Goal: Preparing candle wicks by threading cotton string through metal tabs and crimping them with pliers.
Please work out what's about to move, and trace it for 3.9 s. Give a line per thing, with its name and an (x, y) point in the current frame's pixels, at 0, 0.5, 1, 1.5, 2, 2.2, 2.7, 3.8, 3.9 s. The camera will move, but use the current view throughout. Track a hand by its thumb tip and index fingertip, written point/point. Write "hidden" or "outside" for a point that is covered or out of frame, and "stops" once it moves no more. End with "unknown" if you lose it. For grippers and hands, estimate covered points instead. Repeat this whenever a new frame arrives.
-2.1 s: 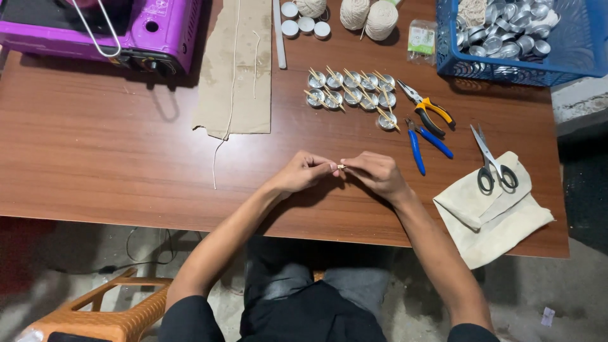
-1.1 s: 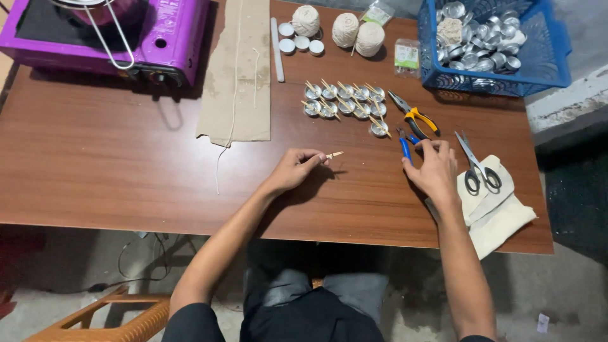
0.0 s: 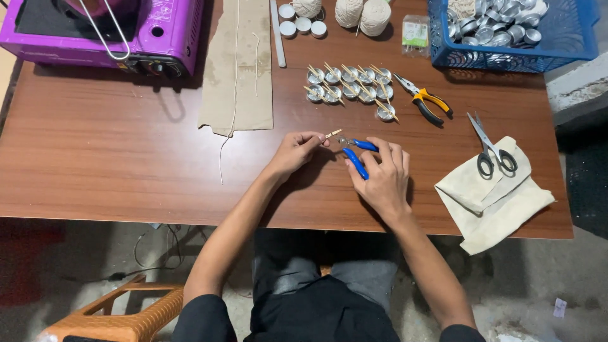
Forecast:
blue-handled wire cutters: (356, 152) (352, 151) (351, 151) (348, 149) (348, 148) (348, 149) (370, 140) (438, 132) (437, 136)
right hand: (348, 160)/(364, 167) (347, 159)/(361, 165) (347, 158)/(360, 158) (345, 159)/(359, 159) (345, 158)/(358, 159) (345, 158)/(358, 159) (361, 148)/(377, 152) (428, 159)/(438, 153) (429, 175)/(436, 169)

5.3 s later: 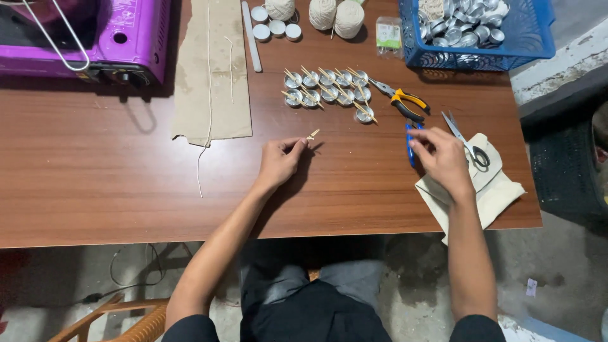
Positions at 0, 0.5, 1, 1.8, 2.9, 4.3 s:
wooden sticks with wick: (312, 137) (313, 138) (324, 153) (328, 159) stops
left hand: (305, 142)/(310, 140) (307, 141)/(312, 139) (315, 154)/(323, 155) (323, 163)/(328, 163) stops
right hand: (409, 145)/(409, 136) (410, 83)/(408, 79) (344, 142)/(341, 135) (330, 165)/(329, 159) (329, 157)/(326, 154) (329, 165)/(329, 161)

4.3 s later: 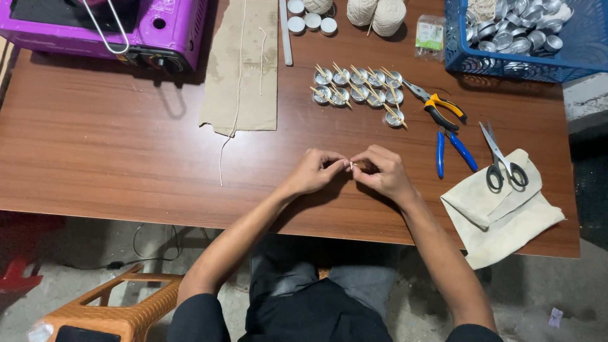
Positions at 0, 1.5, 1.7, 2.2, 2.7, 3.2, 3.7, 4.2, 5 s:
wooden sticks with wick: (351, 164) (350, 152) (351, 151) (351, 150) (349, 149) (352, 155) stops
yellow and black needle-nose pliers: (432, 102) (431, 102) (442, 99) (396, 178) (373, 181) (368, 184) (370, 184) (371, 187) (399, 181)
left hand: (348, 162)/(353, 164) (343, 154)/(349, 155) (341, 152)/(347, 153) (341, 150)/(349, 153) (339, 150)/(347, 152) (345, 155)/(351, 156) (346, 157)/(351, 157) (348, 161)/(353, 162) (342, 157)/(349, 162)
right hand: (350, 166)/(351, 163) (432, 119)/(441, 110) (443, 115)/(451, 107) (405, 181)/(395, 194) (373, 192)/(365, 196) (372, 192)/(365, 204) (374, 191)/(375, 202) (373, 194)/(372, 203) (402, 190)/(403, 198)

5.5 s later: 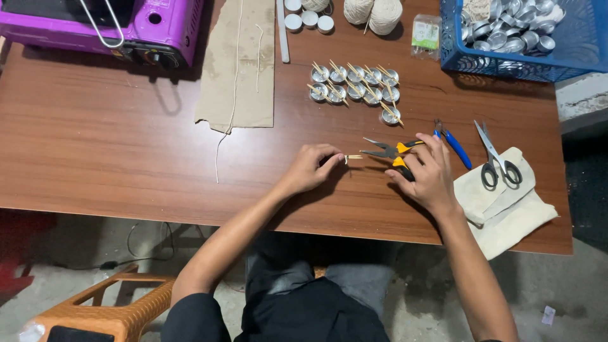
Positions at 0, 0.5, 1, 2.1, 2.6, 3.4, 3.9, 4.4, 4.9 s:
yellow and black needle-nose pliers: (398, 155) (388, 164) (379, 163) (374, 163) stops
right hand: (385, 171)/(407, 165) (382, 169)/(400, 173) (373, 168)/(392, 174) (367, 173)/(386, 175) (367, 173)/(386, 174) (366, 172)/(385, 175) (364, 172)/(380, 153) stops

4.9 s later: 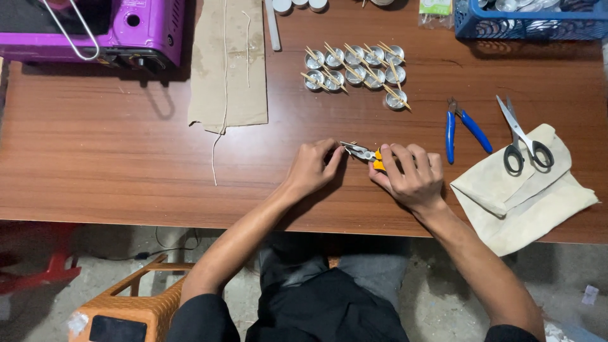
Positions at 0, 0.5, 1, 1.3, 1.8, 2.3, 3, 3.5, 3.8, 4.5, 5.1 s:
wooden sticks with wick: (347, 146) (346, 146) (344, 145) (344, 145) (344, 146) (344, 141) (352, 146) (349, 151) (349, 150) (348, 151) (334, 133)
yellow and black needle-nose pliers: (376, 158) (378, 158) (377, 155) (379, 156) (380, 155) (401, 143) (376, 133) (373, 141) (372, 136) (367, 144) (363, 154)
left hand: (342, 151)/(339, 155) (342, 152)/(341, 155) (341, 148)/(339, 153) (341, 147)/(337, 153) (341, 147)/(337, 154) (335, 138)/(337, 153) (346, 152)/(350, 149) (345, 151)/(343, 159) (345, 152)/(341, 160) (342, 147)/(344, 159) (324, 136)/(338, 144)
right hand: (368, 166)/(385, 148) (369, 164)/(386, 148) (369, 166)/(384, 144) (369, 168)/(384, 145) (373, 163)/(393, 165) (392, 149)/(410, 155) (354, 150)/(358, 146) (353, 152)/(355, 145) (357, 153)/(357, 145) (354, 150)/(364, 151) (362, 167)/(350, 148)

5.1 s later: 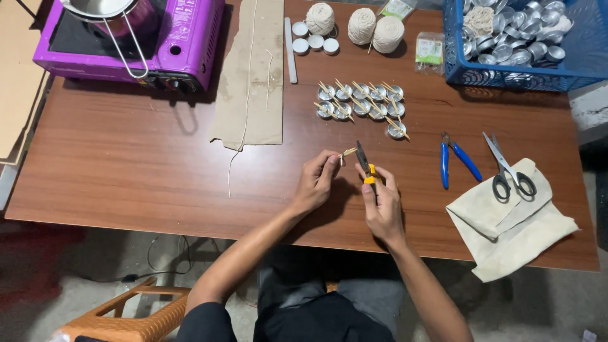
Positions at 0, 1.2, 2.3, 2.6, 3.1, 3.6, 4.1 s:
wooden sticks with wick: (344, 154) (351, 164) (348, 157) stops
left hand: (335, 157)/(347, 164) (343, 166)/(351, 172) (339, 162)/(346, 163) stops
right hand: (367, 185)/(357, 169) (358, 189)/(359, 197) (358, 189)/(357, 196) (357, 189)/(356, 198) (356, 188)/(363, 198) stops

